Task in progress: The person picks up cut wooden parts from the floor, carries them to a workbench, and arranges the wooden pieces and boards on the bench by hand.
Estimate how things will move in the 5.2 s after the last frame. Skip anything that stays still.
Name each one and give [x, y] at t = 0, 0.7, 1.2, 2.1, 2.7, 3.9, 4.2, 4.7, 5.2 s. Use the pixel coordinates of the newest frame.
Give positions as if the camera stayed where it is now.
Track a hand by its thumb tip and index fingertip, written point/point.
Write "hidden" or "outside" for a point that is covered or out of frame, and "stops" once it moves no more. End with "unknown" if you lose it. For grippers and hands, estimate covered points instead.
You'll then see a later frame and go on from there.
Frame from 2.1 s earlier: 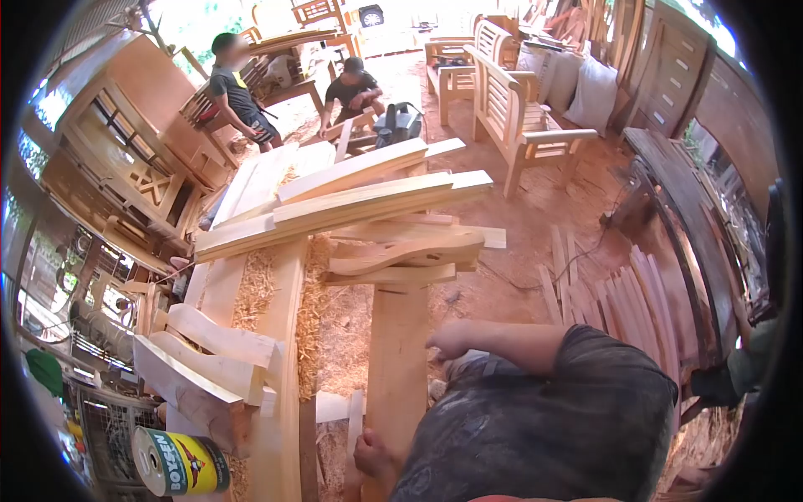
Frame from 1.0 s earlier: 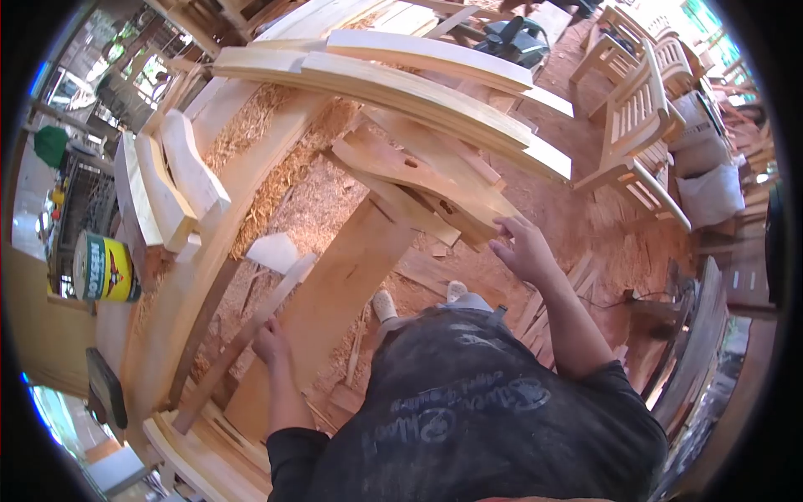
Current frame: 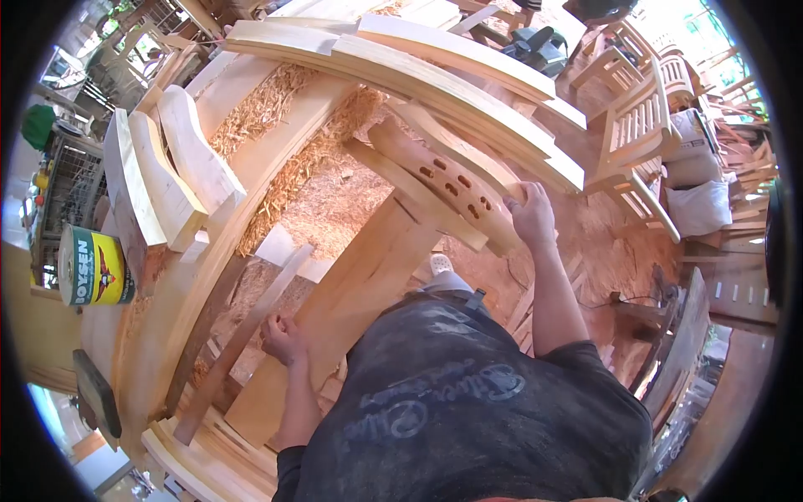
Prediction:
curved wooden piece with mortise slots: [418, 195] [411, 189] [412, 224] [311, 313] [289, 329] [303, 304] [304, 321] stops
curved wooden piece with mortise slots: [458, 151] [461, 163] [465, 159] [408, 249] [344, 308] [331, 302] [336, 283] [327, 321] [327, 321]
small thin dark stick: [406, 210] [406, 210] [406, 210] [406, 210] [406, 210] [406, 210] [406, 210] [405, 203] [441, 213]
left hand: [282, 313]/[279, 316] [457, 215]/[412, 206] [433, 244]/[426, 231] [326, 365]/[318, 344] [305, 379]/[289, 366] [325, 352]/[304, 334] [363, 300]/[342, 280] [444, 235]/[439, 216] [447, 232]/[447, 230]
right hand: [508, 197]/[521, 187] [503, 190]/[505, 167] [512, 192]/[511, 170] [425, 279]/[426, 281] [336, 352]/[331, 353] [463, 221]/[482, 179] [463, 211]/[474, 174] [458, 200]/[467, 168] [459, 197]/[469, 171]

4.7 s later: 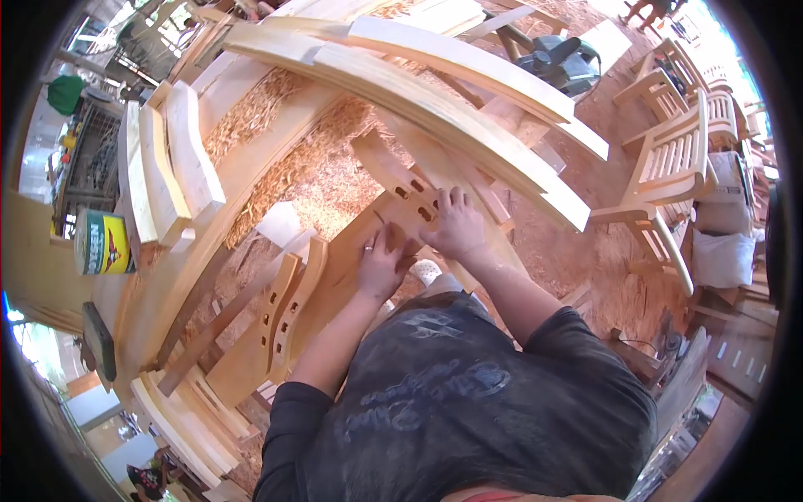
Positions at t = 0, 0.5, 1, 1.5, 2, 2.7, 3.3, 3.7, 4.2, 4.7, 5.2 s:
curved wooden piece with two rows of slots: [415, 197] [412, 196] [414, 194] [335, 265] [282, 322] [295, 324] [293, 320] [296, 316] [292, 324] [297, 311] [297, 311]
small thin dark stick: [380, 220] [414, 235] [372, 277] [346, 346] [312, 396] [234, 376] hidden hidden hidden hidden hidden
left hand: [411, 259]/[408, 239] [413, 258]/[413, 256] [368, 291]/[366, 292] [341, 361]/[340, 363] [313, 405]/[312, 406] [238, 386]/[240, 387] [242, 380]/[236, 382] [197, 486]/[181, 454] unknown
right hand: [427, 228]/[444, 194] [428, 225]/[444, 198] [426, 229]/[440, 198] [360, 294]/[344, 260] [291, 328]/[254, 322] [294, 332]/[270, 321] [297, 336]/[272, 323] [295, 330]/[276, 316] [316, 343]/[281, 320] [324, 343]/[296, 318] [428, 339]/[422, 322]

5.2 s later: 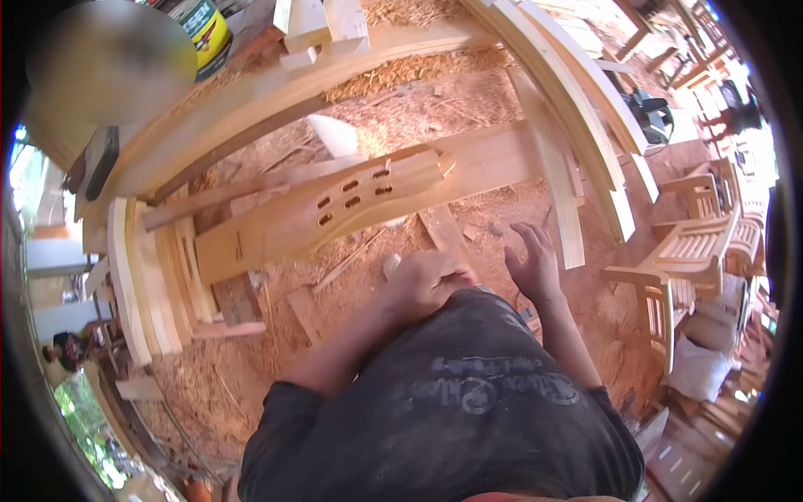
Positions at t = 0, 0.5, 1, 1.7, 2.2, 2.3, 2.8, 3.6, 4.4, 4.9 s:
orange pencil: hidden hidden hidden hidden hidden hidden hidden hidden [678, 247] [663, 199]
left hand: [467, 280]/[464, 277] [565, 301]/[559, 297] [566, 278]/[565, 271] [653, 305]/[652, 300] [689, 292]/[688, 288] [694, 281]/[691, 279] [712, 213]/[708, 211] [698, 233]/[694, 233] [646, 264]/[639, 262] [646, 269]/[637, 270]
right hand: [511, 250]/[515, 227] [598, 270]/[602, 260] [536, 382]/[535, 385] [606, 358]/[603, 359] [622, 348]/[618, 350] [622, 348]/[619, 350] [670, 283]/[666, 285] unknown

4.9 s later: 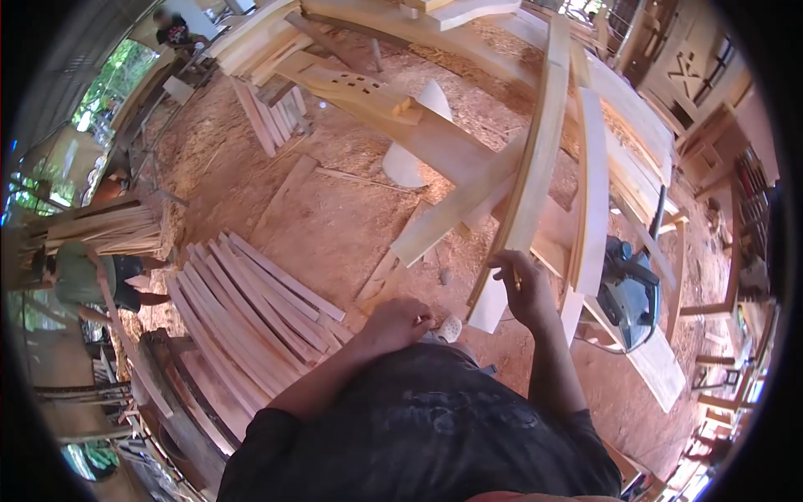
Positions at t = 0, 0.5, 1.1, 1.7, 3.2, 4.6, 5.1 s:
curved wooden piece with two rows of slots: [355, 88] [355, 88] [355, 88] [355, 88] [314, 57] [320, 58] [324, 58]
straight wooden board: [458, 205] [458, 205] [473, 190] [482, 183] [479, 158] [437, 129] [415, 120]
orange pencil: [517, 279] [451, 229] hidden hidden hidden hidden hidden
left hand: [432, 326]/[428, 320] [383, 256]/[382, 251] [311, 184]/[314, 182] [339, 146]/[341, 142] [304, 68]/[311, 48] [311, 65]/[311, 46] [311, 66]/[311, 48]
right hand: [501, 270]/[498, 258] [442, 232]/[455, 218] [430, 206]/[473, 197] [449, 210]/[483, 189] [440, 198]/[463, 180] [423, 159]/[451, 136] [407, 139]/[428, 120]

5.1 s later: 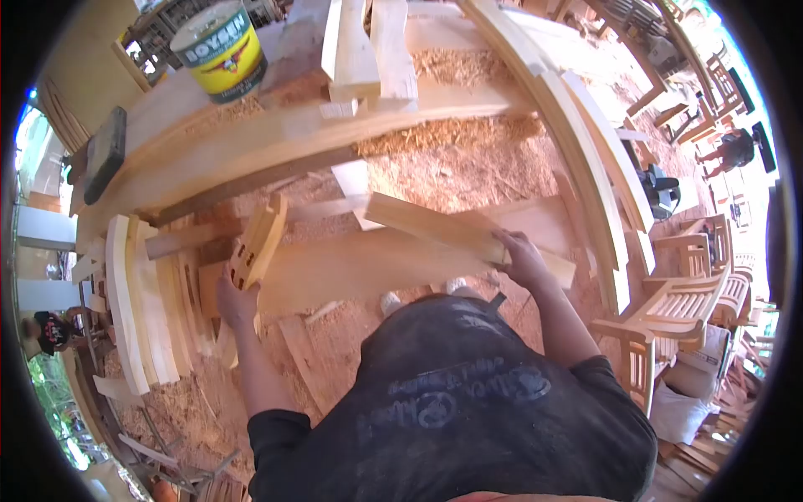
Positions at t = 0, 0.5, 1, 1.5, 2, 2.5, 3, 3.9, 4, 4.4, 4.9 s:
curved wooden piece with mortise slots: [246, 251] [243, 263] [239, 276] [239, 276] [239, 276] [239, 276] [239, 276] [239, 276] [239, 276] [239, 276] hidden
curved wooden piece with mortise slots: [261, 257] [262, 266] [257, 283] [257, 283] [257, 283] [257, 283] [257, 283] [257, 283] [257, 283] [257, 283] hidden
curved wooden piece with two rows of slots: [250, 255] [249, 264] [245, 277] stops
straight wooden board: [464, 235] [424, 262] [444, 253] [415, 249] [402, 253] [407, 245] [469, 240] [447, 252] [446, 251] [400, 265] [406, 262]
left hand: [258, 284]/[227, 264] [269, 277]/[239, 252] [337, 296]/[321, 273] [374, 260]/[369, 260] [374, 259]/[369, 260] [373, 260]/[369, 259] [367, 253]/[363, 255] [367, 255]/[363, 253] [368, 253]/[365, 252] [367, 254]/[363, 255] [367, 260]/[367, 259]
right hand: [500, 267]/[497, 231] [459, 268]/[443, 238] [464, 269]/[448, 242] [461, 271]/[447, 243] [459, 271]/[446, 241] [458, 274]/[447, 243] [528, 251]/[537, 230] [482, 340]/[479, 340] [478, 339]/[477, 337] [489, 330]/[491, 333] [485, 336]/[493, 342]

